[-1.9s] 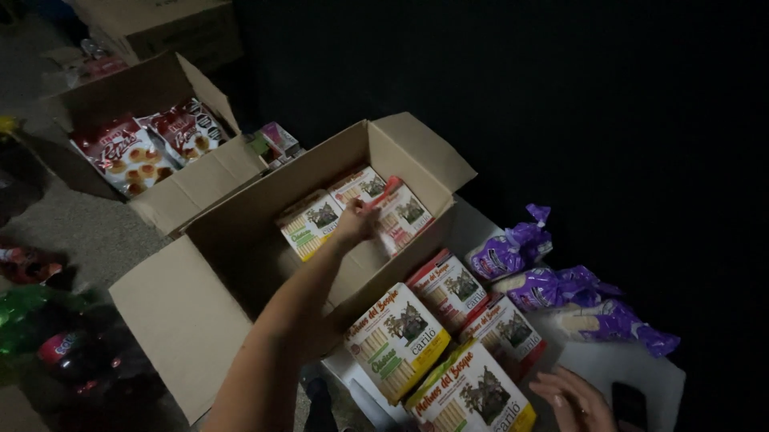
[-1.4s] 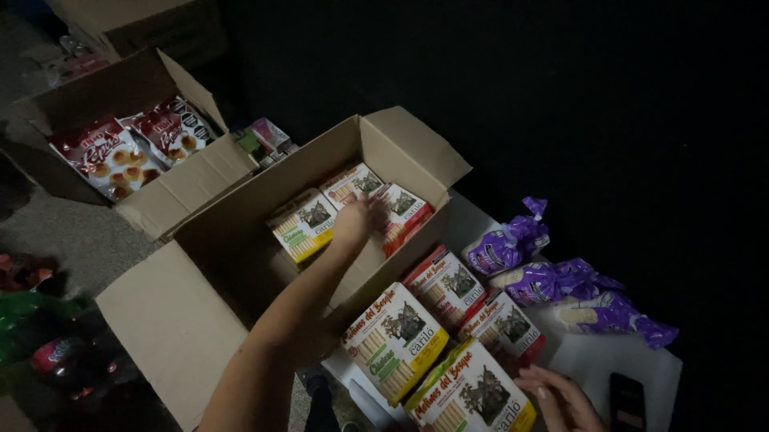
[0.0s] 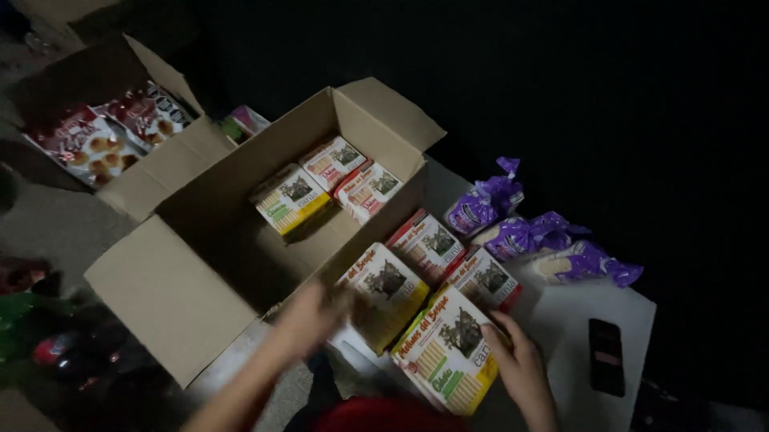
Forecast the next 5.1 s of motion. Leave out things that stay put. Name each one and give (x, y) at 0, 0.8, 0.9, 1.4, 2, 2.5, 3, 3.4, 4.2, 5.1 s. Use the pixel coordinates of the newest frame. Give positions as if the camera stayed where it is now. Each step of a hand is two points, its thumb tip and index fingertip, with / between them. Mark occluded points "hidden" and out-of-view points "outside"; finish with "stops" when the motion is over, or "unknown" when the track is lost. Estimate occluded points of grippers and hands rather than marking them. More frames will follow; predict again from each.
yellow and white cracker pack: (449, 350) (446, 384) (446, 388) (411, 404) (311, 233) (334, 224) (332, 230) (336, 234) (331, 226) (325, 225)
left hand: (361, 294)/(363, 304) (408, 415)/(379, 401) (405, 419)/(374, 388) outside/(366, 373) (272, 258)/(255, 203) (323, 212)/(314, 213) (334, 206)/(334, 206) (322, 213)/(328, 208) (304, 259)/(314, 253) (400, 364)/(406, 368)
right hand: (485, 320)/(487, 314) (489, 388)/(500, 347) (484, 395)/(495, 338) (441, 431)/(435, 390) (499, 343)/(497, 306) (519, 322)/(516, 294) (485, 303)/(475, 286) (475, 310)/(466, 299) (495, 319)/(481, 309) (465, 314)/(465, 325)

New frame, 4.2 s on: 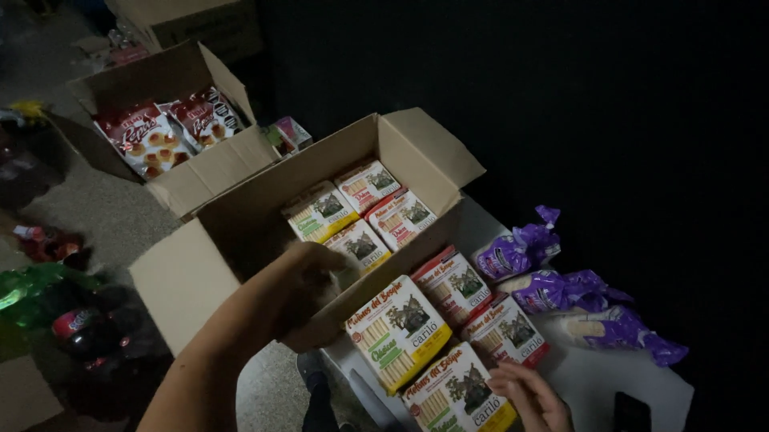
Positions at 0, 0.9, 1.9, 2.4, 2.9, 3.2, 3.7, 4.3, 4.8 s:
yellow and white cracker pack: (460, 395) (443, 394) (290, 212) (279, 250) (269, 239) (263, 236) (268, 243) stops
yellow and white cracker pack: hidden hidden (447, 383) (447, 383) (447, 383) (447, 383) (442, 382) (455, 424) outside
left hand: (325, 278)/(336, 273) (404, 405)/(409, 410) (282, 202)/(279, 165) (274, 218)/(270, 210) (322, 268)/(316, 251) (325, 266)/(309, 257) (404, 408)/(404, 401) outside/(420, 403) outside/(408, 388)
right hand: (512, 375)/(497, 360) (478, 363)/(477, 374) (491, 391)/(491, 356) (514, 380)/(507, 355) (508, 367)/(496, 345) (492, 372)/(485, 365) (487, 378)/(492, 368) (488, 424)/(503, 430) outside/(474, 422)

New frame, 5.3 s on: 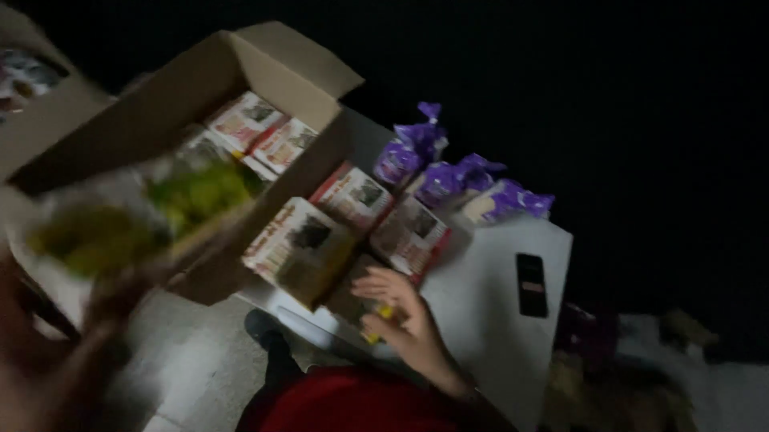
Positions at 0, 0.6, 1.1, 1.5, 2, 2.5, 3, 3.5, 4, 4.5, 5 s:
large open cardboard box: (186, 156) (186, 156) (186, 156) (203, 173) (188, 186) (160, 163) (186, 171) stops
yellow and white cracker pack: (138, 222) (196, 230) (206, 246) (214, 246) (214, 246) (214, 246) (182, 237) (199, 253) (203, 254) (223, 257) (227, 254)
left hand: (138, 297)/(61, 237) (191, 230)/(177, 220) (164, 244)/(157, 239) (177, 232)/(177, 233) (89, 178)/(78, 142) (94, 250)/(72, 257) (150, 223)/(149, 222) (187, 221)/(207, 208) (186, 224)/(204, 211) (179, 251)/(234, 232) (206, 259)/(231, 245)
right hand: (364, 314)/(370, 271) (397, 269)/(392, 250) (385, 260)/(378, 252) (367, 269)/(358, 261) (265, 322)/(253, 309) (197, 300)/(167, 262) (147, 235)/(154, 216) (193, 216)/(204, 203) (201, 245)/(212, 226) (218, 279)/(236, 281) (228, 276)/(238, 274)

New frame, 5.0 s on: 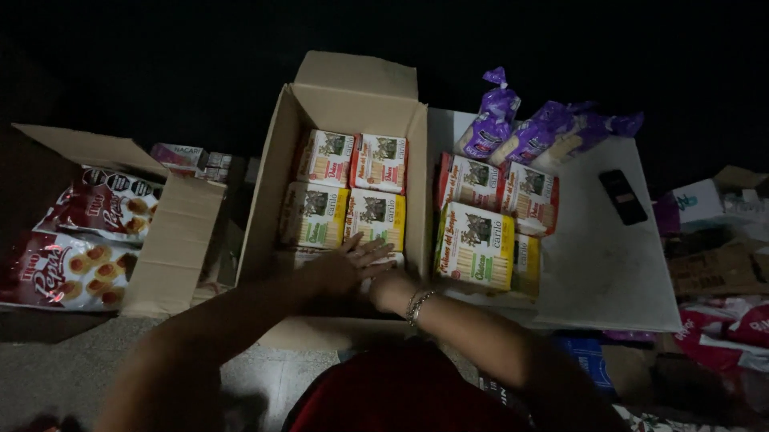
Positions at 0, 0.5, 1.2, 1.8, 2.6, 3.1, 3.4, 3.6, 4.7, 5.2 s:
yellow and white cracker pack: (370, 276) (364, 275) (398, 280) (398, 280) (398, 280) (398, 280) (398, 280) (398, 280) (398, 280) hidden
yellow and white cracker pack: (476, 246) (476, 246) (467, 251) (516, 261) (361, 241) (306, 277) (306, 274) (302, 272) (326, 269) (326, 269)
yellow and white cracker pack: hidden hidden hidden (492, 250) (492, 250) (492, 250) (492, 250) (492, 250) (500, 259) (503, 238)
left hand: (374, 287)/(391, 266) (359, 291)/(368, 266) (474, 296)/(459, 292) (523, 296)/(481, 261) (336, 247)/(317, 215) (283, 270)/(275, 269) (375, 263)/(350, 241) (376, 269)/(359, 229) (488, 279)/(484, 256) (463, 254)/(446, 181)
right hand: (378, 294)/(380, 289) (382, 282)/(386, 272) (505, 230)/(503, 218) (555, 257)/(561, 226) (537, 259)/(524, 230) (529, 269)/(513, 250) (524, 271)/(506, 249) (527, 272)/(512, 251) (512, 253)/(493, 262) (529, 279)/(514, 257)

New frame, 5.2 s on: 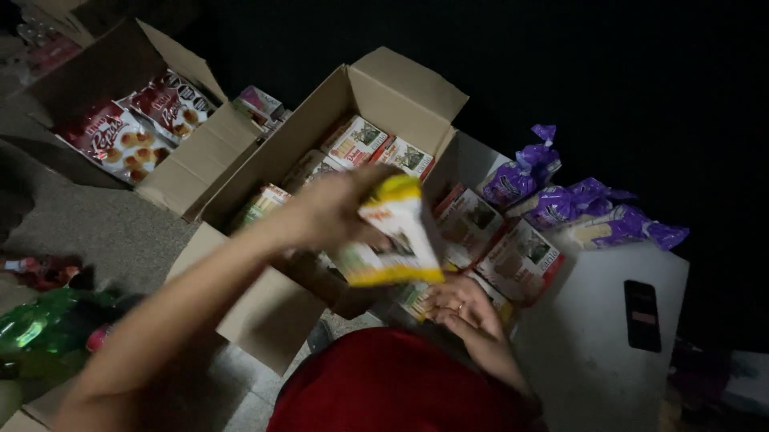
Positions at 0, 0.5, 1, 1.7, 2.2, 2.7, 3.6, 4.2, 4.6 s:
yellow and white cracker pack: (387, 233) (333, 251) (335, 265) (333, 251) stops
yellow and white cracker pack: (490, 302) (490, 302) (490, 302) (490, 302) (468, 302) (453, 310) (325, 156) (332, 169) (313, 167)
left hand: (375, 248)/(398, 179) (343, 243)/(376, 224) (357, 248)/(386, 231) (340, 232)/(358, 223) (397, 298)/(399, 269) (403, 298)/(412, 279) (322, 146)/(309, 120) (349, 171)/(318, 134) (356, 178)/(357, 151)
right hand: (449, 315)/(447, 288) (456, 315)/(448, 291) (456, 315)/(449, 291) (460, 307)/(462, 296) (487, 310)/(501, 307) (473, 319)/(483, 308) (439, 297)/(439, 272) (446, 306)/(447, 281) (444, 302)/(446, 285)

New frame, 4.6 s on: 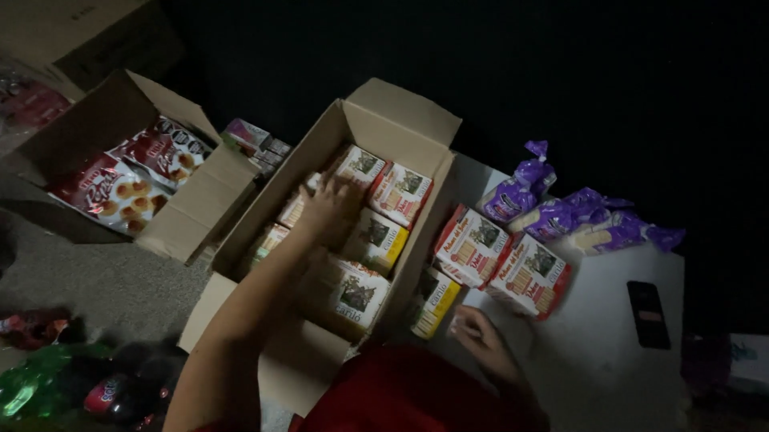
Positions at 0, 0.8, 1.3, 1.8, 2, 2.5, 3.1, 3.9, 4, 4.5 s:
yellow and white cracker pack: (431, 302) (429, 300) (425, 314) (434, 317) (429, 317) (508, 314) (370, 226) (369, 236) stops
left hand: (355, 213)/(353, 186) (385, 301)/(405, 261) (386, 300)/(389, 300) (392, 302)/(395, 291) (386, 300)/(397, 285) (392, 297)/(400, 284) (388, 299)/(398, 286) (382, 303)/(393, 289) (381, 305)/(397, 288) (481, 332)/(459, 285)
right hand: (455, 329)/(455, 310) (435, 317)/(453, 296) (437, 328)/(459, 289) (454, 339)/(462, 338) (453, 337)/(455, 333) (552, 319)/(555, 309) (386, 199)/(403, 185) (382, 219)/(384, 194) (399, 216)/(403, 186) (463, 238)/(477, 227)

